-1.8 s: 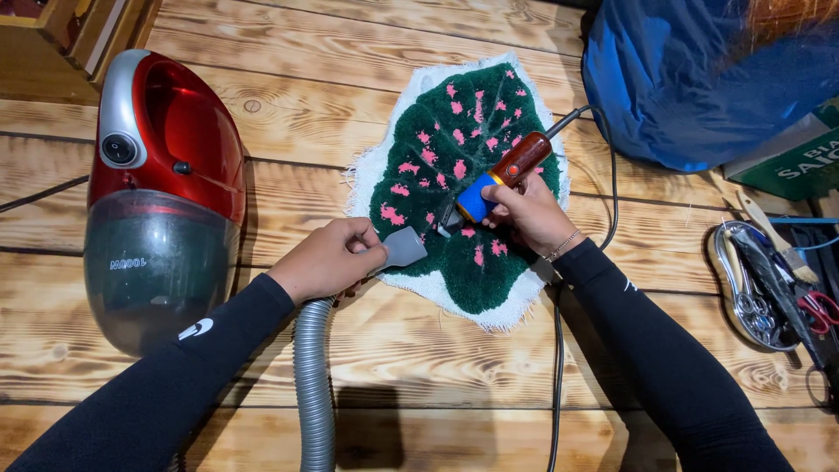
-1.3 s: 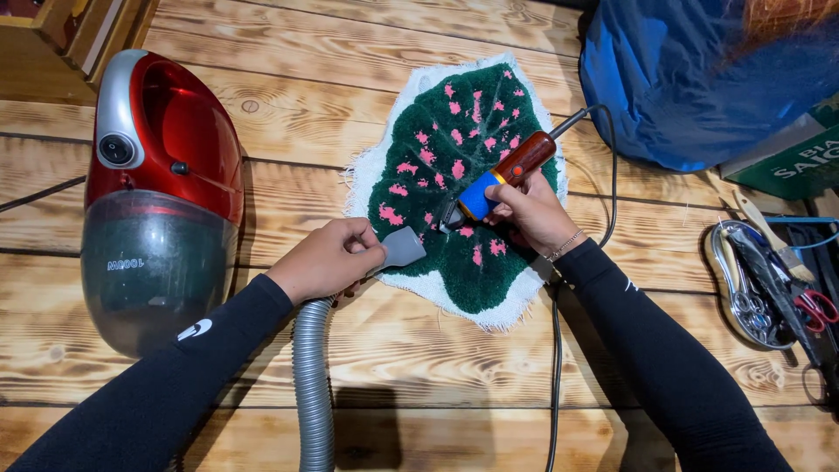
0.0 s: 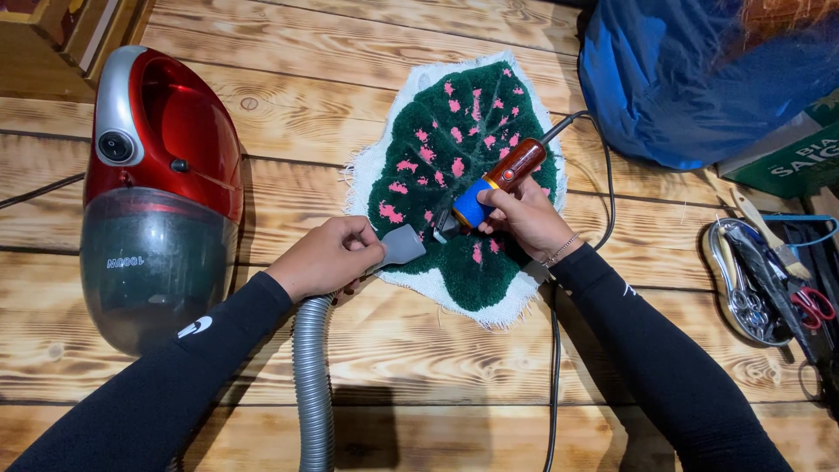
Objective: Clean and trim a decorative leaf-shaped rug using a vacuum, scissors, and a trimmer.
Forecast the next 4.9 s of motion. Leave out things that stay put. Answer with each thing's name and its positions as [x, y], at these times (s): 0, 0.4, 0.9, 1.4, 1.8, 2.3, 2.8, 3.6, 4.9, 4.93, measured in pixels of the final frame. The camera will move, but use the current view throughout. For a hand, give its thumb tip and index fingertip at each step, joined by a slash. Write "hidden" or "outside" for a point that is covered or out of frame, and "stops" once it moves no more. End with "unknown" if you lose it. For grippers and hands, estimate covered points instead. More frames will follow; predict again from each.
red and blue electric trimmer: [493, 185] [498, 183] [490, 185] [491, 185] [492, 184] [483, 190] [483, 203] [520, 191] [508, 174] [509, 174]
grey vacuum nozzle with ribbed hose: [392, 249] [390, 251] [386, 253] [387, 254] [389, 256] [384, 257] [385, 258] [403, 264] [397, 254] [397, 254]
left hand: [382, 254]/[373, 260] [380, 255]/[372, 262] [376, 257]/[366, 263] [377, 258]/[367, 263] [379, 260]/[369, 266] [375, 261]/[365, 267] [375, 262]/[365, 267] [399, 267]/[385, 262] [388, 256]/[380, 262] [388, 256]/[379, 261]
right hand: [483, 197]/[489, 176] [487, 193]/[494, 179] [480, 193]/[492, 175] [477, 195]/[490, 176] [478, 190]/[494, 174] [467, 201]/[489, 175] [469, 209]/[490, 182] [519, 181]/[527, 184] [506, 177]/[511, 164] [507, 177]/[511, 163]

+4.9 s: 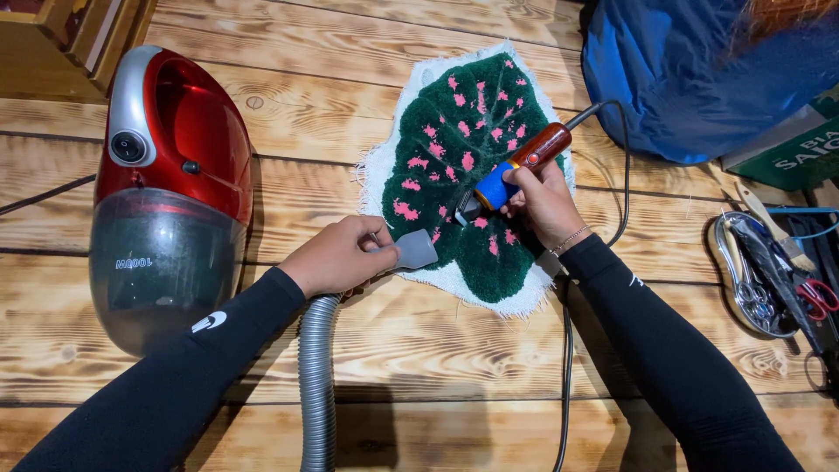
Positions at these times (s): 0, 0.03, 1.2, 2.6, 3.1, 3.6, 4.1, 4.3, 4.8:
red and blue electric trimmer: [514, 170] [514, 170] [513, 182] [515, 190] [510, 198] [520, 207] [516, 216] [513, 219] [527, 232]
right hand: [512, 173]/[516, 160] [513, 173]/[516, 159] [512, 183]/[516, 172] [509, 197]/[521, 179] [501, 205]/[515, 187] [507, 212]/[521, 201] [507, 221]/[521, 207] [504, 224]/[518, 208] [517, 233]/[535, 224]

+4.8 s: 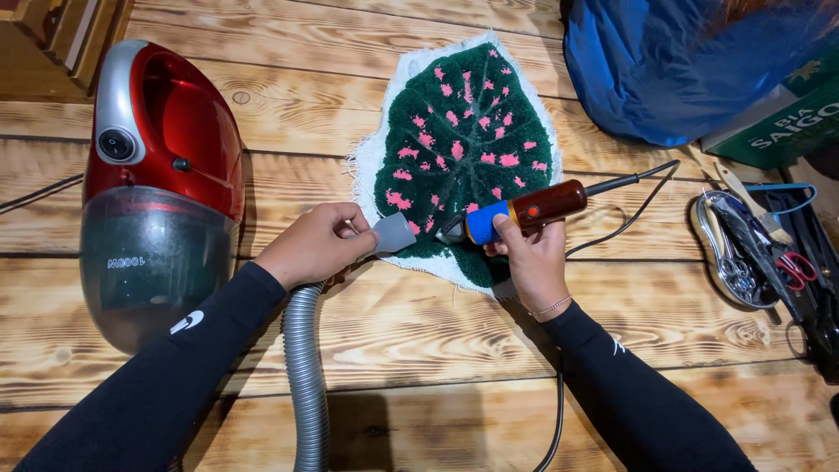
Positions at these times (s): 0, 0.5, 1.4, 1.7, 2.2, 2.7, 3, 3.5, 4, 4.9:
red and blue electric trimmer: [511, 215] [507, 222] [509, 229] [504, 230] [518, 235] [506, 242] [501, 245] [513, 244] [505, 247] [512, 254]
left hand: [376, 240]/[365, 246] [374, 241]/[365, 247] [373, 240]/[362, 246] [371, 240]/[360, 246] [369, 238]/[359, 243] [370, 238]/[361, 244] [370, 238]/[359, 245] [387, 254]/[370, 254] [373, 249]/[357, 247] [383, 260]/[366, 259]
right hand: [502, 216]/[519, 208] [497, 223]/[513, 215] [497, 228]/[504, 222] [493, 229]/[504, 223] [508, 231]/[510, 229] [494, 238]/[497, 234] [489, 242]/[493, 238] [501, 240]/[503, 237] [493, 244]/[499, 241] [497, 261]/[517, 235]

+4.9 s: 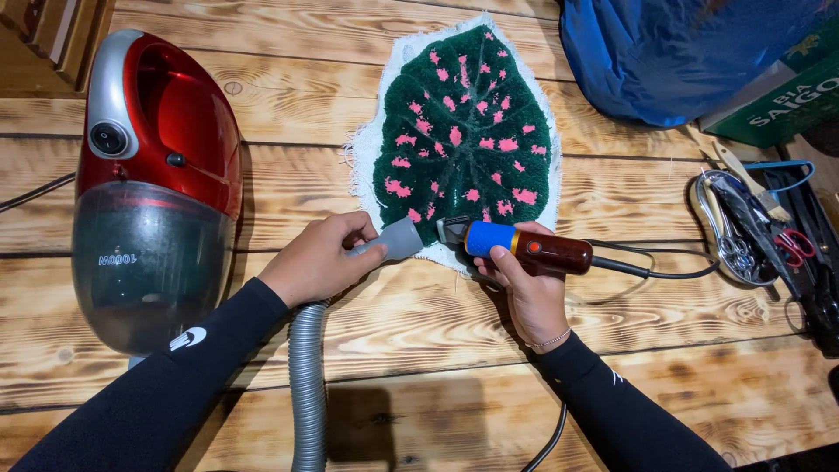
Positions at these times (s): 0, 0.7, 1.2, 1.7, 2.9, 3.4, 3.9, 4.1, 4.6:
red and blue electric trimmer: [514, 244] [499, 249] [506, 248] [499, 248] [508, 257] [498, 257] [492, 254] [499, 259] [491, 259]
right hand: [498, 251]/[518, 224] [482, 258]/[501, 230] [489, 256]/[511, 229] [480, 257]/[500, 231] [486, 261]/[512, 239] [477, 262]/[504, 239] [472, 263]/[499, 239] [478, 264]/[507, 242] [471, 263]/[497, 243]

